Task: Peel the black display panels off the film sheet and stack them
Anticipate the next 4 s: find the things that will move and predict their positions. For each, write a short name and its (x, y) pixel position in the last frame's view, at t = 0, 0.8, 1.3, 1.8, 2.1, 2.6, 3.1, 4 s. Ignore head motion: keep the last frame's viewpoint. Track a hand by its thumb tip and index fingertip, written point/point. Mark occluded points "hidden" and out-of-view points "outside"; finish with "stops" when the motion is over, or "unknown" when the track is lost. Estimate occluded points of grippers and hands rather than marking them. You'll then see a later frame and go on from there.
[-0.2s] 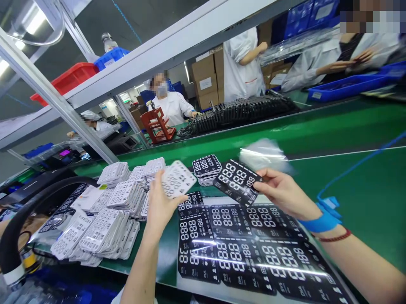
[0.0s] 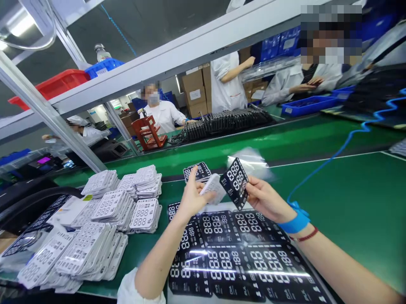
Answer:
black display panel: (235, 182) (226, 184) (224, 187) (228, 184) (226, 187) (226, 188) (223, 189) (231, 193)
white plastic display frame: (213, 188) (217, 178) (214, 176) (215, 181) (216, 184) (217, 185) (220, 188) (229, 188)
left hand: (217, 193)/(202, 170) (210, 176)/(234, 182) (213, 180)/(231, 181) (207, 176)/(223, 169) (207, 174)/(218, 167) (205, 174)/(217, 166) (208, 174)/(218, 166) (234, 184)/(233, 179)
right hand: (242, 185)/(244, 187) (235, 185)/(247, 189) (237, 186)/(250, 190) (239, 184)/(250, 188) (238, 187)/(248, 190) (237, 188)/(247, 191) (235, 189)/(244, 191) (228, 207)/(235, 213)

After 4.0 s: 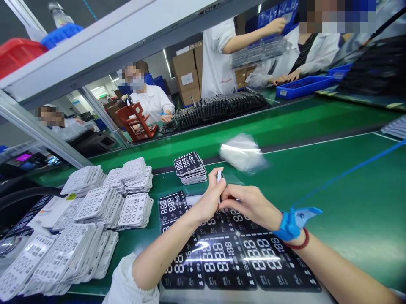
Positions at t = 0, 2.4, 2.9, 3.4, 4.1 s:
stack of assembled display panels: (190, 167) (185, 173) (186, 174) (186, 172) (282, 151)
left hand: (225, 177)/(224, 170) (187, 191)/(169, 163) (187, 184)/(172, 161) (189, 188)/(172, 162) (198, 175)/(174, 146)
right hand: (218, 202)/(225, 207) (187, 189)/(188, 159) (190, 168)/(192, 154) (186, 184)/(188, 159) (287, 149)/(282, 144)

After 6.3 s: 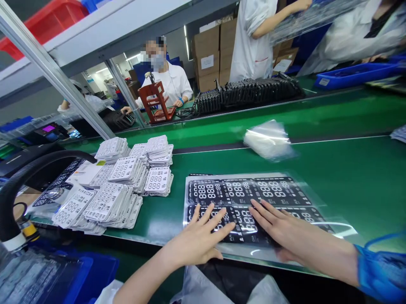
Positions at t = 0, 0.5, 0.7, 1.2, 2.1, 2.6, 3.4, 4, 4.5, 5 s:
black display panel: hidden (240, 186) (240, 186) (252, 170) (251, 148) (249, 151) (243, 162) (241, 164) (253, 173) (220, 154)
white plastic display frame: (157, 179) (157, 179) (157, 179) (162, 176) (235, 155) (234, 159) (235, 159) (238, 164) (245, 163) (220, 155)
left hand: (222, 264)/(238, 227) (224, 213)/(206, 169) (226, 214)/(198, 166) (173, 182)/(153, 177) (248, 160)/(233, 137) (226, 144)/(241, 142) (224, 143)/(247, 144) (225, 145)/(247, 144) (250, 158)/(253, 159) (215, 141)/(224, 140)
right hand: (271, 258)/(244, 215) (218, 180)/(219, 178) (223, 182)/(229, 185) (266, 155)/(266, 164) (266, 148)/(261, 151) (263, 148)/(271, 154) (259, 154)/(270, 158) (254, 158)/(264, 161) (243, 177)/(251, 181) (267, 147)/(270, 155)

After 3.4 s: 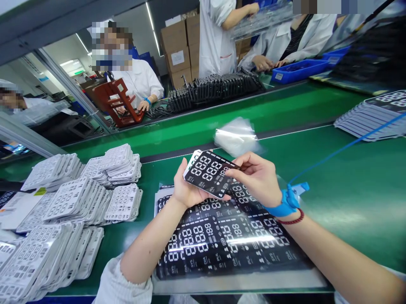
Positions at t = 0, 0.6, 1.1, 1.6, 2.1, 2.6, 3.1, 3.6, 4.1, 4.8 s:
black display panel: (211, 174) (210, 175) (222, 186) (188, 164) (179, 167) stops
white plastic display frame: (203, 171) (207, 176) (213, 175) (188, 166) (179, 169) stops
black display panel: hidden hidden hidden (205, 201) (205, 201) (205, 201) (205, 201) (192, 187) (209, 170) (208, 173)
white plastic display frame: (122, 202) (122, 202) (122, 202) (122, 202) (122, 202) (122, 202) (122, 202) (131, 201) (162, 166) (195, 169)
small clear film piece: hidden hidden hidden (220, 169) (234, 131) hidden hidden hidden hidden hidden
left hand: (188, 155)/(213, 152) (190, 157)/(214, 153) (217, 171)/(222, 169) (178, 153)/(190, 149) (178, 174)/(172, 158) (200, 237)/(194, 193) (199, 240)/(190, 194) (145, 202)/(129, 189) (176, 187)/(154, 149) (183, 156)/(202, 150)
right hand: (223, 170)/(236, 170) (220, 172)/(231, 172) (209, 201)/(219, 201) (233, 155)/(237, 163) (235, 133)/(239, 134) (205, 196)/(200, 179) (199, 211)/(199, 213) (209, 188)/(211, 188) (219, 173)/(219, 171) (219, 173)/(231, 170)

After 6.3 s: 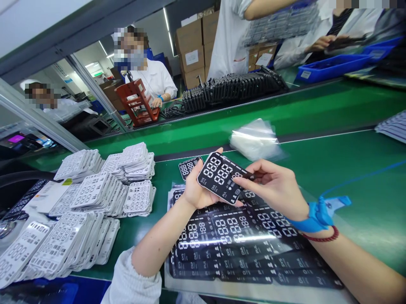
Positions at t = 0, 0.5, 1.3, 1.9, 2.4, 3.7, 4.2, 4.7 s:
black display panel: (223, 177) (234, 187) (231, 192) (192, 163) (192, 165) (187, 165) stops
white plastic display frame: (219, 178) (223, 180) (229, 184) (192, 166) (192, 168) (187, 167) stops
film sheet of black panels: hidden hidden hidden hidden hidden (239, 229) (231, 225) (234, 225)
left hand: (203, 158)/(221, 150) (227, 165)/(229, 162) (237, 168)/(235, 167) (192, 161)/(181, 153) (193, 167)/(184, 152) outside/(311, 278) (257, 289)/(271, 264) (243, 233)/(234, 187)
right hand: (235, 179)/(245, 180) (227, 198)/(240, 190) (228, 190)/(236, 200) (272, 147)/(276, 155) (291, 135)/(292, 144) unknown

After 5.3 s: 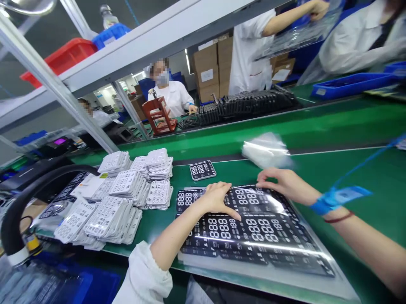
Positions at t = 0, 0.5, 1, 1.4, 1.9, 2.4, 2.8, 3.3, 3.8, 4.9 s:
black display panel: (247, 198) (236, 180) (239, 166) (238, 169) (235, 174) (236, 175) (234, 176) (236, 177) (244, 184) (204, 165)
white plastic display frame: (158, 158) (160, 155) (190, 161) (224, 168) (226, 169) (226, 169) (230, 174) (234, 177) (243, 176) (204, 167)
left hand: (242, 222)/(234, 184) (176, 167)/(167, 143) unknown
right hand: (255, 181)/(261, 186) (248, 171)/(250, 177) (254, 164)/(255, 168) (252, 167)/(261, 168) (250, 170)/(258, 171) (249, 170)/(259, 171) (248, 171)/(257, 172) (242, 174)/(252, 176) (237, 193)/(245, 195) (276, 152)/(281, 159)

